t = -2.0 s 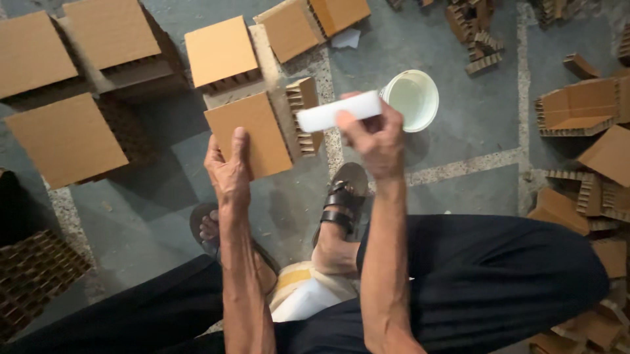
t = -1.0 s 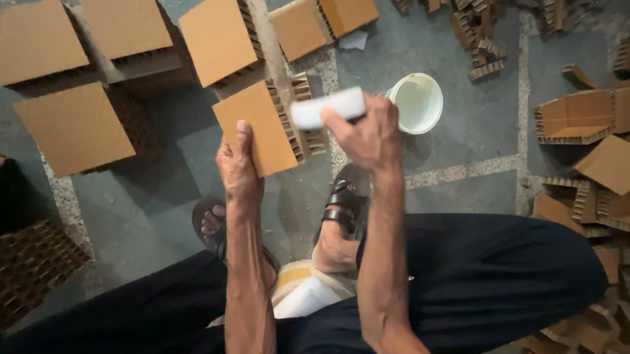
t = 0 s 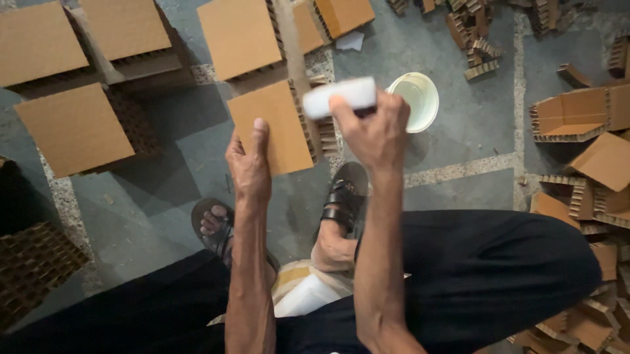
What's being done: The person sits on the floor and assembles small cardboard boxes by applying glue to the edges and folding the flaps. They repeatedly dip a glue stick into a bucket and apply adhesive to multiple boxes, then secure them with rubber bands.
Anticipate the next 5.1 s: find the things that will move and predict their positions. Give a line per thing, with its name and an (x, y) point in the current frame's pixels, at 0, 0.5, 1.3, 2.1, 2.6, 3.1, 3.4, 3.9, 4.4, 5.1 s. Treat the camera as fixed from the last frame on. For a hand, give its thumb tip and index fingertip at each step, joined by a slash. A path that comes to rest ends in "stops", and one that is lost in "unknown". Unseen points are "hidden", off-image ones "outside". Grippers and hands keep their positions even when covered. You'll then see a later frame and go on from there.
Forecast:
white foam glue applicator: (340, 97) (349, 135) (366, 124) (439, 92) (418, 108) (335, 127) (341, 128) (338, 68) (349, 101) (359, 63)
three-panel honeycomb cardboard piece: (266, 85) (261, 77) (279, 112) (276, 133) (286, 136) (289, 137) (293, 136) (298, 146) (296, 149) (299, 156)
left hand: (257, 124)/(264, 116) (255, 119)/(261, 108) (247, 117)/(237, 92) (239, 123)/(226, 104) (253, 125)/(251, 114) (265, 121)/(249, 103) (272, 120)/(262, 100) (274, 129)/(266, 103) (271, 131)/(268, 108) (273, 136)/(274, 113)
right hand: (335, 100)/(340, 95) (347, 135)/(347, 124) (370, 127)/(372, 115) (436, 94)/(445, 96) (423, 99)/(416, 107) (326, 128)/(335, 115) (334, 128)/(343, 119) (332, 72)/(341, 58) (346, 106)/(349, 97) (356, 72)/(361, 63)

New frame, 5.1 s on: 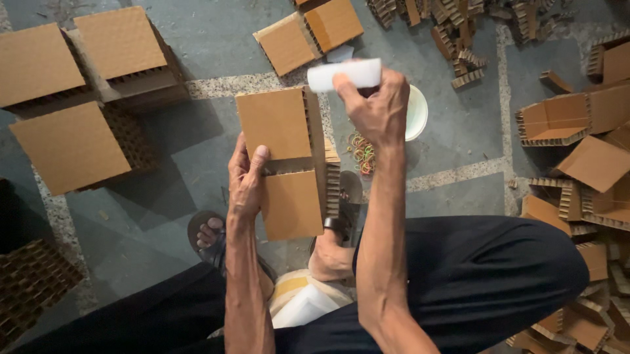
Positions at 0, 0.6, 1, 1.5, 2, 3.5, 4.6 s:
white foam glue applicator: (345, 75) (348, 82) (341, 167) (438, 115) (403, 110) (310, 95) (327, 129)
three-panel honeycomb cardboard piece: (290, 165) (294, 169) (270, 149) (256, 135) (257, 132) (267, 117) (271, 109)
left hand: (264, 147)/(265, 124) (267, 150)/(268, 129) (237, 136)/(238, 113) (202, 134)/(228, 117) (198, 144)/(215, 122) (266, 155)/(259, 134) (255, 150)/(257, 127)
right hand: (342, 83)/(347, 75) (345, 93)/(348, 79) (338, 171)/(337, 160) (425, 115)/(432, 113) (398, 109)/(408, 104) (301, 101)/(310, 94) (320, 138)/(327, 125)

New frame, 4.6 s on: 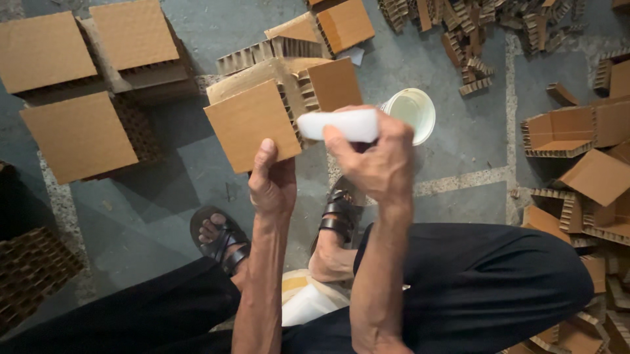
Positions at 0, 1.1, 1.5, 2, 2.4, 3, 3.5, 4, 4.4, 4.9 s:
white foam glue applicator: (338, 125) (434, 106) (392, 130) (279, 163) (265, 143) (287, 177) (267, 152) (254, 100) (260, 120) (308, 128)
three-panel honeycomb cardboard piece: (281, 103) (260, 145) (263, 138) (261, 137) (256, 136) (258, 137) (269, 154) (265, 154) (267, 155) (261, 139)
left hand: (262, 143)/(265, 120) (256, 183)/(239, 187) (249, 181)/(242, 182) (252, 181)/(245, 183) (253, 180)/(248, 183) (250, 181)/(248, 184) (260, 196)/(259, 200) (259, 197)/(259, 199) (258, 196)/(258, 199) (235, 161)/(219, 160)
right hand: (331, 134)/(338, 121) (425, 106)/(437, 105) (391, 127)/(394, 133) (271, 167)/(279, 154) (260, 146)/(266, 136) (283, 177)/(293, 172) (262, 151)/(270, 144) (245, 101)/(253, 98) (251, 126)/(259, 123) (297, 132)/(304, 127)

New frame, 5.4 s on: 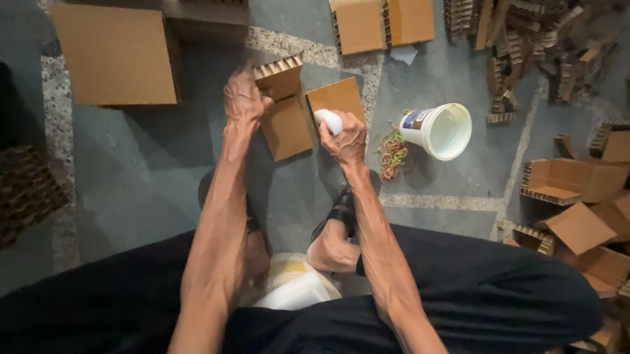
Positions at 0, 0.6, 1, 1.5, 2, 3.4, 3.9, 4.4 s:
white foam glue applicator: (329, 121) (324, 112) (336, 125) (327, 133) (435, 146) (455, 150) (447, 131) (478, 127)
three-panel honeycomb cardboard piece: (300, 106) (301, 105) (303, 106) (304, 102) (337, 104) outside stops
three-panel honeycomb cardboard piece: (153, 8) (153, 8) (153, 8) (153, 8) (153, 8) hidden (278, 51) (274, 129)
left hand: (269, 94)/(257, 67) (272, 97)/(256, 66) (271, 94)/(256, 65) (271, 94)/(255, 65) (304, 91)/(304, 60) unknown
right hand: (323, 121)/(330, 113) (320, 114)/(326, 113) (329, 127)/(333, 121) (320, 135)/(328, 133) (430, 142)/(431, 136) (450, 149)/(456, 148) (444, 130)/(454, 128) (482, 121)/(485, 129)

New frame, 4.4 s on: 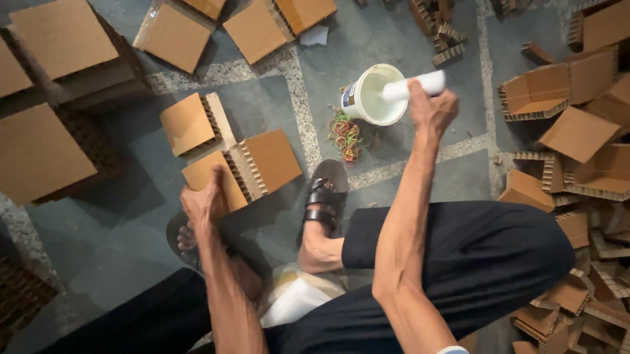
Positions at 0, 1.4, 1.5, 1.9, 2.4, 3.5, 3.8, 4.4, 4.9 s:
white foam glue applicator: (413, 87) (264, 131) (268, 138) (288, 172) (284, 175) (398, 93) (383, 97) (378, 109) (265, 143)
three-panel honeycomb cardboard piece: (226, 157) (233, 140) (234, 140) (239, 140) (237, 144) (232, 154) (235, 147) (236, 153) (243, 150)
left hand: (218, 163)/(202, 175) (202, 154)/(219, 163) (202, 154)/(219, 162) (203, 154)/(223, 164) (202, 156)/(223, 165) (212, 164)/(198, 166) (195, 149)/(200, 158) (193, 146)/(194, 144) (205, 145)/(193, 132)
right hand: (413, 80)/(423, 84) (262, 133)/(267, 125) (266, 142)/(273, 131) (287, 177)/(295, 170) (284, 175)/(292, 166) (392, 93)/(407, 87) (377, 98)/(389, 91) (376, 103)/(376, 111) (258, 146)/(268, 135)

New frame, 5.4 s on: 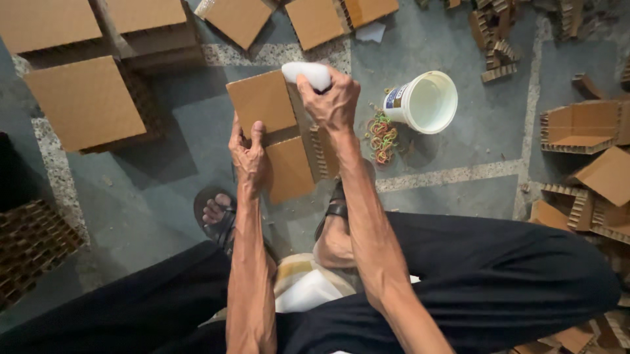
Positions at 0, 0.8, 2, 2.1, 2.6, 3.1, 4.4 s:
white foam glue applicator: (306, 75) (308, 80) (311, 73) (310, 86) (412, 127) (430, 108) (353, 57)
three-panel honeycomb cardboard piece: (288, 135) (289, 141) (287, 137) (284, 133) (260, 113) (268, 114) (304, 138)
left hand: (260, 124)/(246, 104) (258, 126)/(247, 107) (254, 122)/(247, 104) (249, 121)/(244, 103) (212, 115)/(230, 97) (219, 122)/(238, 99) (269, 117)/(282, 115)
right hand: (302, 79)/(310, 72) (305, 85)/(314, 75) (309, 80)/(316, 75) (308, 96)/(312, 88) (409, 135)/(416, 129) (424, 110)/(439, 103) (347, 62)/(355, 50)

